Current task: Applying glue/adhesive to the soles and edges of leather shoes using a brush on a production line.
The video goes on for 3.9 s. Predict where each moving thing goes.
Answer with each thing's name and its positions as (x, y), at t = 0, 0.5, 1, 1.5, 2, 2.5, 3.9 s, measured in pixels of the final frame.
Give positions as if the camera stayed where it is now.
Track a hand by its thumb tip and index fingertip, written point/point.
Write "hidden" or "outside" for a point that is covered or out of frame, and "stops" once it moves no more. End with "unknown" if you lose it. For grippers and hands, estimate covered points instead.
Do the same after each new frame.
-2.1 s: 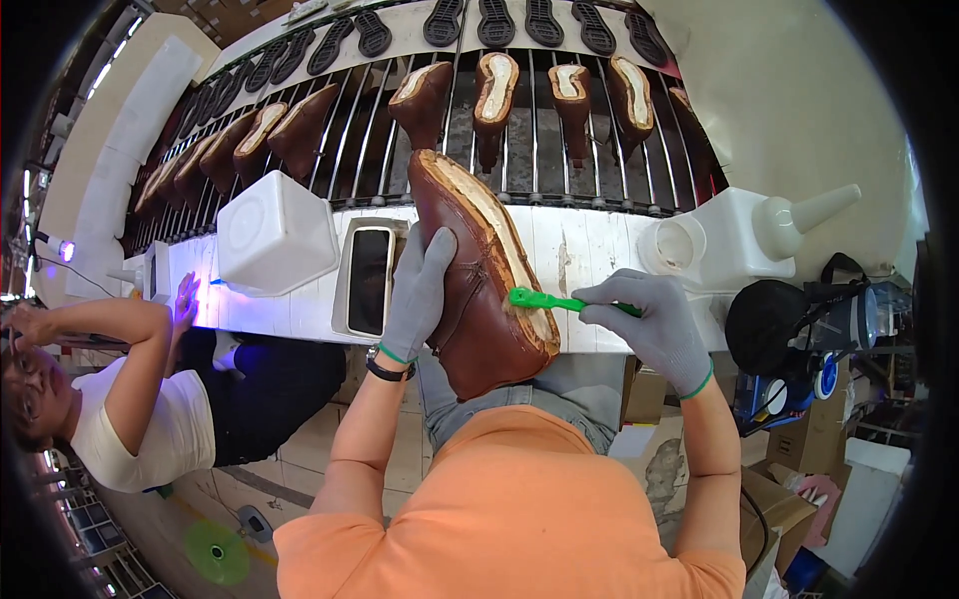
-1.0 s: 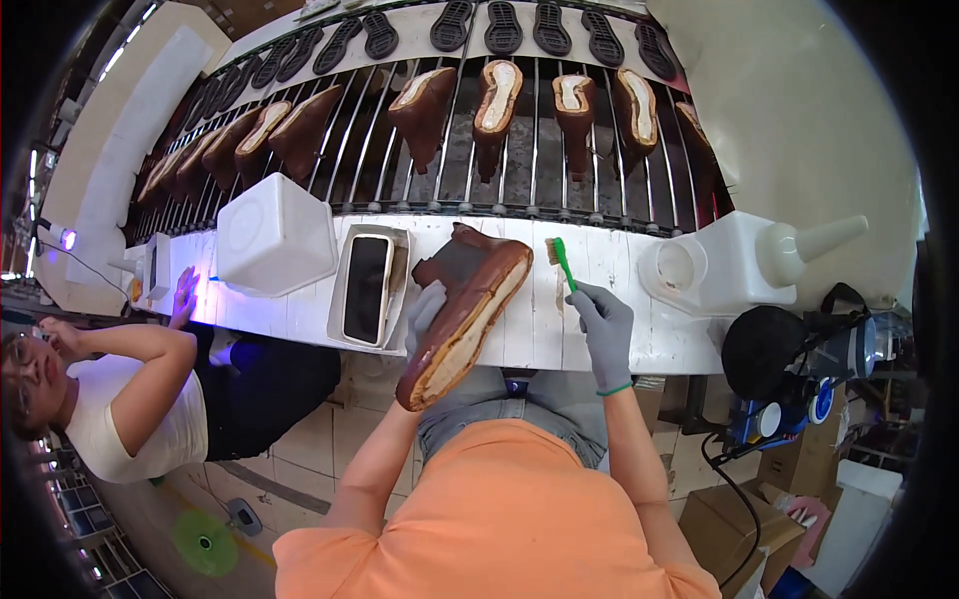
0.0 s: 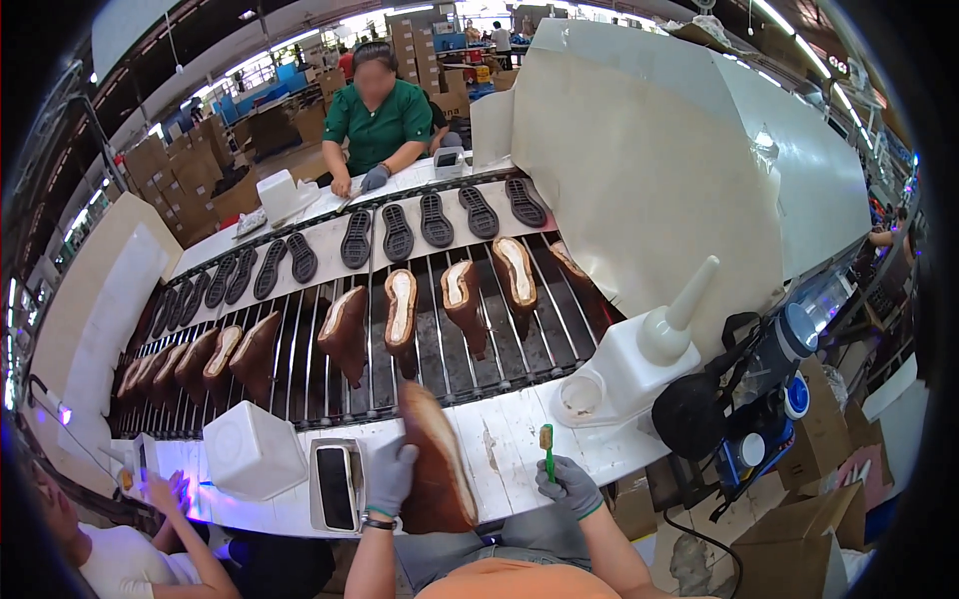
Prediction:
green glue brush: (548, 455) (550, 458) (558, 452) (567, 442) (560, 446) (557, 452) (598, 407)
brown leather boot: (435, 464) (460, 469) (418, 431) (330, 387) (297, 338) (281, 350) (281, 350)
brown leather boot: (400, 316) (400, 316) (400, 316) (400, 316) (400, 316) (400, 316) (474, 439)
left hand: (416, 445)/(410, 438) (462, 524)/(445, 475) (419, 473)/(390, 442) (324, 429)/(322, 420) (302, 374)/(283, 362) (332, 335)/(295, 319) (495, 467)/(454, 431)
right hand: (556, 465)/(535, 469) (556, 466)/(538, 471) (565, 461)/(545, 463) (572, 452)/(556, 455) (567, 461)/(551, 458) (563, 469)/(545, 463) (606, 422)/(614, 419)

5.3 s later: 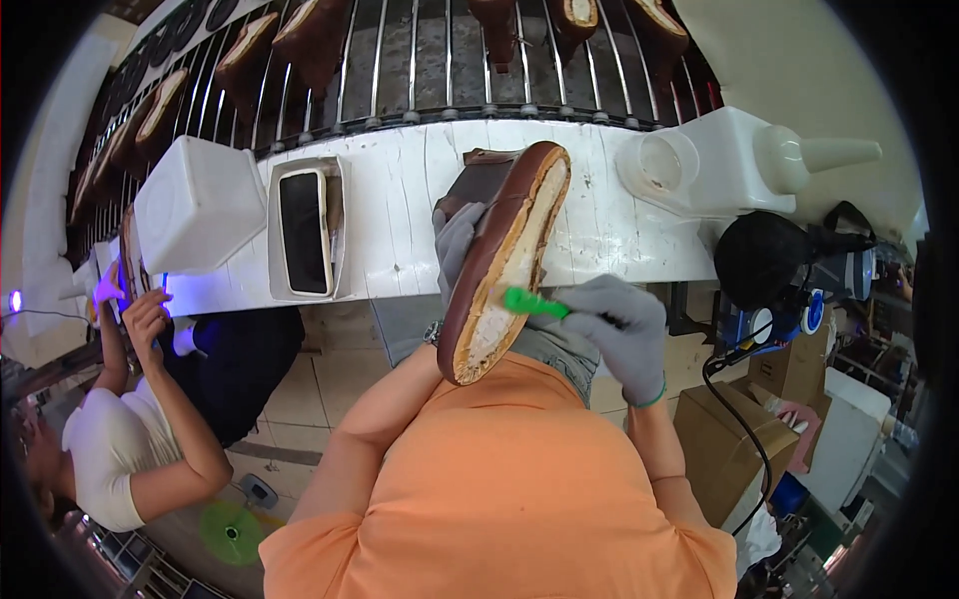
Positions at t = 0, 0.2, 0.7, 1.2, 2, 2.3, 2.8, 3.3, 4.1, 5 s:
green glue brush: (557, 310) (543, 313) (579, 213) (584, 199) (544, 328) (545, 362) (589, 261) (584, 254) (666, 191) (612, 228)
brown leather boot: (502, 258) (506, 260) (516, 259) (514, 261) (507, 271) (510, 296) (539, 257) (544, 198) (439, 226) (496, 245)
left hand: (521, 266)/(478, 217) (523, 266)/(481, 223) (521, 259)/(499, 241) (519, 260)/(495, 240) (522, 260)/(502, 223) (523, 270)/(529, 222) (521, 328)/(548, 237) (496, 269)/(555, 214) (381, 199)/(452, 189) (442, 188)/(489, 185)
right hand: (567, 321)/(560, 295) (555, 327)/(554, 301) (589, 243)/(590, 224) (599, 228)/(592, 221) (565, 345)/(559, 313) (568, 370)/(565, 339) (628, 276)/(632, 243) (634, 259)/(624, 234) (673, 216)/(678, 216) (635, 245)/(620, 233)

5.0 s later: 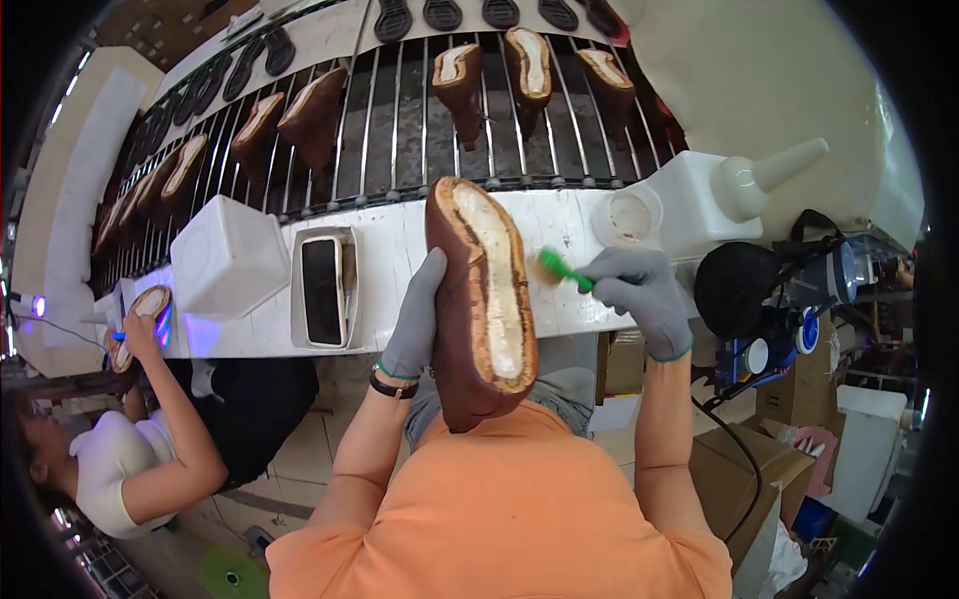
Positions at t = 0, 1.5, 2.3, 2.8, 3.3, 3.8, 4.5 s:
green glue brush: (575, 277) (534, 177) (561, 257) (561, 346) (550, 303) (560, 347) (525, 311)
brown leather boot: (479, 299) (507, 286) (492, 303) (476, 300) (480, 304) (489, 319) (484, 359)
left hand: (434, 254)/(475, 251) (516, 300)/(465, 229) (475, 267)/(478, 233) (444, 254)/(455, 234) (449, 254)/(460, 232) (466, 245)/(496, 254) (551, 359)/(559, 308)
right hand: (596, 289)/(583, 281) (563, 195)/(557, 178) (587, 263)/(576, 246) (589, 344)/(573, 326) (583, 309)/(568, 292) (589, 343)/(571, 323) (553, 306)/(533, 292)

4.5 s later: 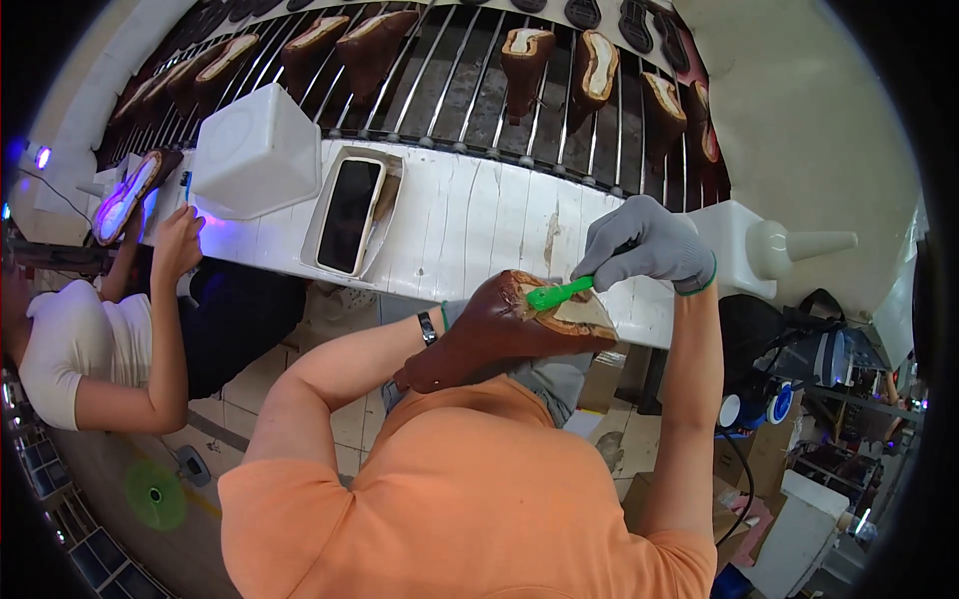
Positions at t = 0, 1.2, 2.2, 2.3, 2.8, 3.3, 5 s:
green glue brush: (569, 289) (587, 307) (595, 302) (593, 300) (580, 243) (665, 211) (622, 269)
brown leather boot: (509, 326) (514, 344) (514, 288) (513, 280) (512, 261) (456, 195) (517, 230)
left hand: (579, 343)/(593, 298) (558, 415)/(572, 378) (537, 226)/(548, 222) (521, 206)/(539, 223) (502, 192)/(513, 194) (505, 222)/(472, 171) (524, 254)/(505, 185)
right hand: (598, 293)/(582, 273) (613, 305)/(595, 285) (618, 319)/(614, 292) (617, 317)/(612, 295) (598, 263)/(595, 255) (659, 239)/(649, 234) (621, 287)/(603, 271)

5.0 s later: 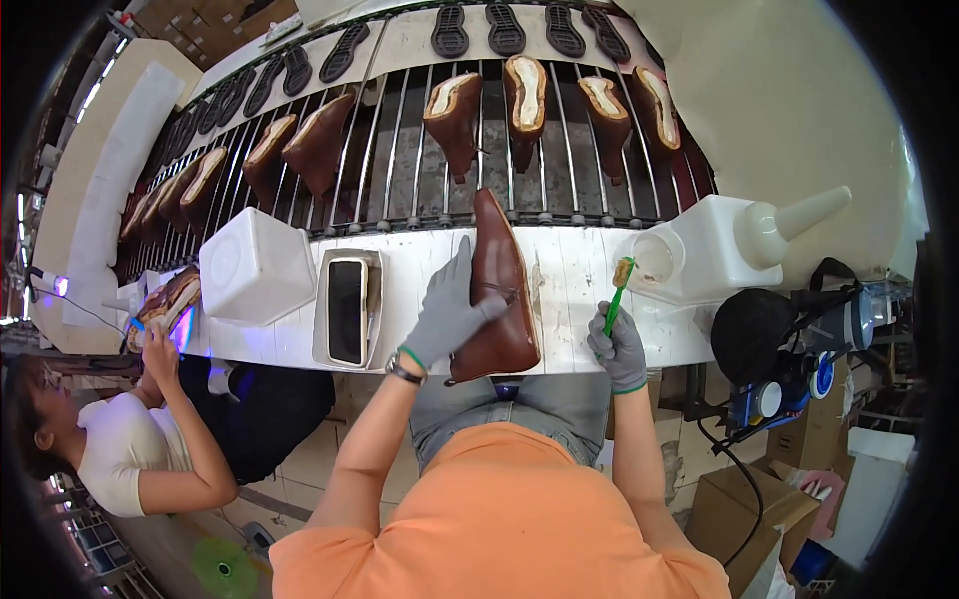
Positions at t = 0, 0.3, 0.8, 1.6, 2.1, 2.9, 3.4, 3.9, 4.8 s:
green glue brush: (616, 299) (617, 298) (612, 296) (611, 299) (602, 311) (586, 321) (594, 284) (666, 286) (668, 286)
brown leather boot: (499, 292) (497, 289) (439, 250) (374, 133) (358, 137) stops
brown leather boot: (524, 105) (524, 105) (524, 105) (524, 105) (524, 105) (524, 98) (542, 217) (525, 287) (489, 339)
left hand: (509, 314)/(478, 250) (496, 368)/(487, 294) (436, 294)/(414, 268) (371, 180)/(357, 184) (485, 87)/(481, 88) (508, 55)/(518, 66) (533, 130)/(528, 141) (542, 279)/(519, 256) (441, 326)/(487, 303)
right hand: (618, 318)/(598, 306) (618, 317)/(600, 305) (614, 313)/(595, 301) (615, 315)/(596, 304) (607, 328)/(584, 321) (592, 335)/(569, 329) (605, 314)/(590, 307) (672, 305)/(676, 299) (676, 298)/(665, 298)

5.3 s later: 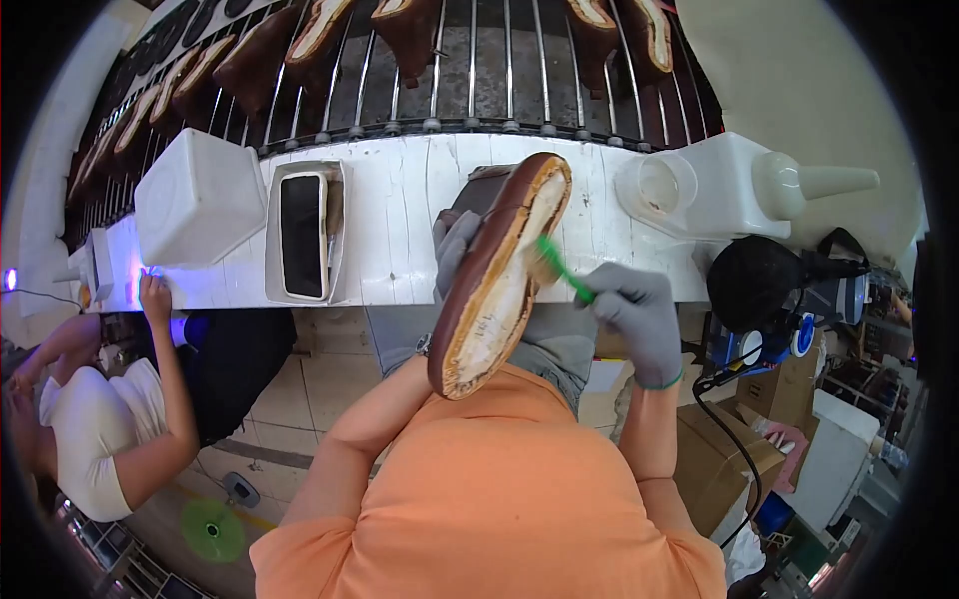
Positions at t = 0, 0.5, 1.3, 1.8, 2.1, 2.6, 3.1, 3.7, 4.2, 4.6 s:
green glue brush: (566, 274) (560, 298) (602, 191) (587, 239) (577, 273) (532, 346) (524, 371) (564, 326) (590, 281) (586, 231)
brown leather boot: (499, 273) (516, 276) (519, 277) (521, 278) (518, 276) (513, 274) (513, 274) (512, 283) (537, 254) (549, 211)
left hand: (491, 268)/(462, 221) (516, 272)/(483, 235) (521, 279)/(504, 260) (522, 276)/(504, 258) (521, 273)/(500, 254) (526, 275)/(493, 240) (531, 276)/(487, 227) (536, 306)/(532, 232) (519, 329)/(554, 233) (501, 280)/(555, 220)
right hand: (595, 308)/(581, 300) (570, 322)/(571, 295) (616, 220)/(619, 208) (605, 267)/(602, 261) (591, 295)/(588, 276) (559, 363)/(562, 335) (558, 377)/(554, 352) (578, 355)/(584, 327) (622, 310)/(635, 279) (645, 252)/(648, 220)

